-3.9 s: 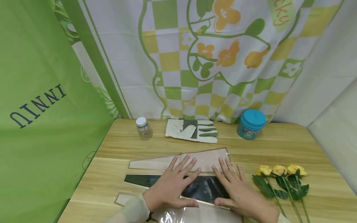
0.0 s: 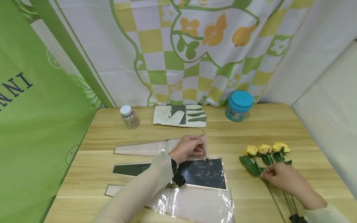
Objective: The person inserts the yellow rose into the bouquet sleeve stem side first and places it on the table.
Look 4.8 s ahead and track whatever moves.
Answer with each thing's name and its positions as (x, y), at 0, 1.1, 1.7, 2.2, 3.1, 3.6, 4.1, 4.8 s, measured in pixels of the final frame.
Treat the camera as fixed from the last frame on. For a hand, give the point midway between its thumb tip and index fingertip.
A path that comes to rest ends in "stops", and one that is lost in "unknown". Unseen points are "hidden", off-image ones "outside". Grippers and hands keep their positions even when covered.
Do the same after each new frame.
pale pink bouquet sleeve: (163, 147) (163, 146) (166, 146) (165, 145) (166, 146) (167, 145) (167, 144) (170, 144)
yellow rose: (261, 172) (246, 118) (244, 124) (235, 129) (225, 131) (221, 135) (216, 136) (214, 136)
left hand: (207, 141) (209, 142) (211, 141) (211, 141) (210, 139) (211, 138) (212, 137) (212, 135)
right hand: (262, 175) (250, 117) (247, 123) (239, 126) (236, 126) (231, 129) (227, 132) (223, 133)

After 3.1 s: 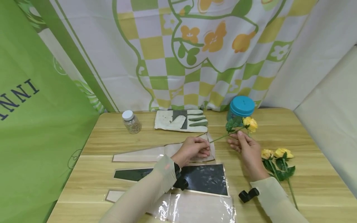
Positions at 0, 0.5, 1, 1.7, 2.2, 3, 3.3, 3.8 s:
yellow rose: (226, 136) (222, 139) (216, 141) (214, 141) (213, 140) stops
right hand: (237, 131) (232, 133) (229, 137) (225, 138) (224, 141) (223, 142) (226, 140) (223, 139)

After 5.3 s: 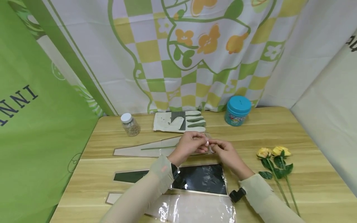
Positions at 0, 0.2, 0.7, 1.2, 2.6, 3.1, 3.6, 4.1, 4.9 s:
black bouquet sleeve: (182, 177) (182, 177) (182, 177) (182, 177) (164, 173) (162, 174) stops
left hand: (210, 139) (209, 139) (205, 139) (211, 167) (206, 178) (208, 164) stops
right hand: (211, 142) (210, 143) (227, 150) (229, 171) (216, 173) (212, 174) (218, 170) (277, 170) (269, 172)

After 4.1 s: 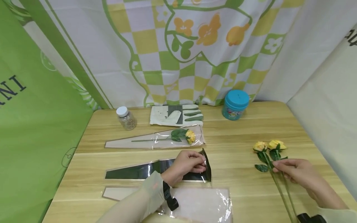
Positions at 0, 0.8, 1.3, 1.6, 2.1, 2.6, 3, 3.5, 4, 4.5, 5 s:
black bouquet sleeve: (160, 168) (159, 167) (160, 165) (159, 164) (160, 166) (162, 165) (166, 157) (164, 158) (164, 158) (162, 158) (164, 156)
yellow rose: (270, 168) (267, 168) (251, 137) (252, 137) (254, 139) (250, 141) (238, 143) (233, 147) (225, 147) (222, 151) (216, 154)
left hand: (207, 159) (208, 159) (209, 159) (209, 158) (209, 158) (211, 158) (212, 156) (210, 155) (213, 154) (212, 153) (213, 151)
right hand: (273, 164) (265, 166) (256, 134) (257, 134) (259, 137) (255, 137) (243, 141) (240, 144) (236, 141) (234, 145) (227, 152)

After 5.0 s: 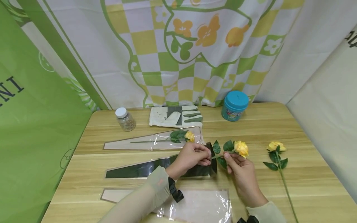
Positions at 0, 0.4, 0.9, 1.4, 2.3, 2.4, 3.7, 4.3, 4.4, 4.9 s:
black bouquet sleeve: (161, 163) (161, 163) (160, 163) (160, 162) (158, 162) (158, 162) (158, 161) (156, 160) stops
yellow rose: (216, 156) (214, 156) (213, 156) (212, 155) (210, 157) (210, 157) (167, 162) (165, 160) (168, 159) (168, 159)
left hand: (212, 153) (214, 154) (213, 153) (213, 153) (211, 152) (211, 151) (211, 152) (207, 151) (204, 151) (204, 172)
right hand: (227, 154) (223, 154) (220, 154) (230, 152) (222, 154) (222, 154) (210, 157) (210, 157) (216, 159) (235, 183)

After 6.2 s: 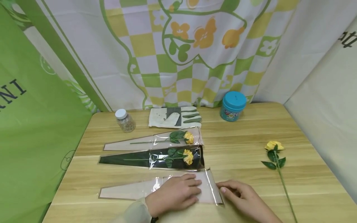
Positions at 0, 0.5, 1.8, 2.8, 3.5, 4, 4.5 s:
left hand: (202, 194) (211, 181) (212, 187) (209, 179) stops
right hand: (220, 186) (212, 186) (213, 175) (217, 179) (267, 163) (282, 169) (275, 168)

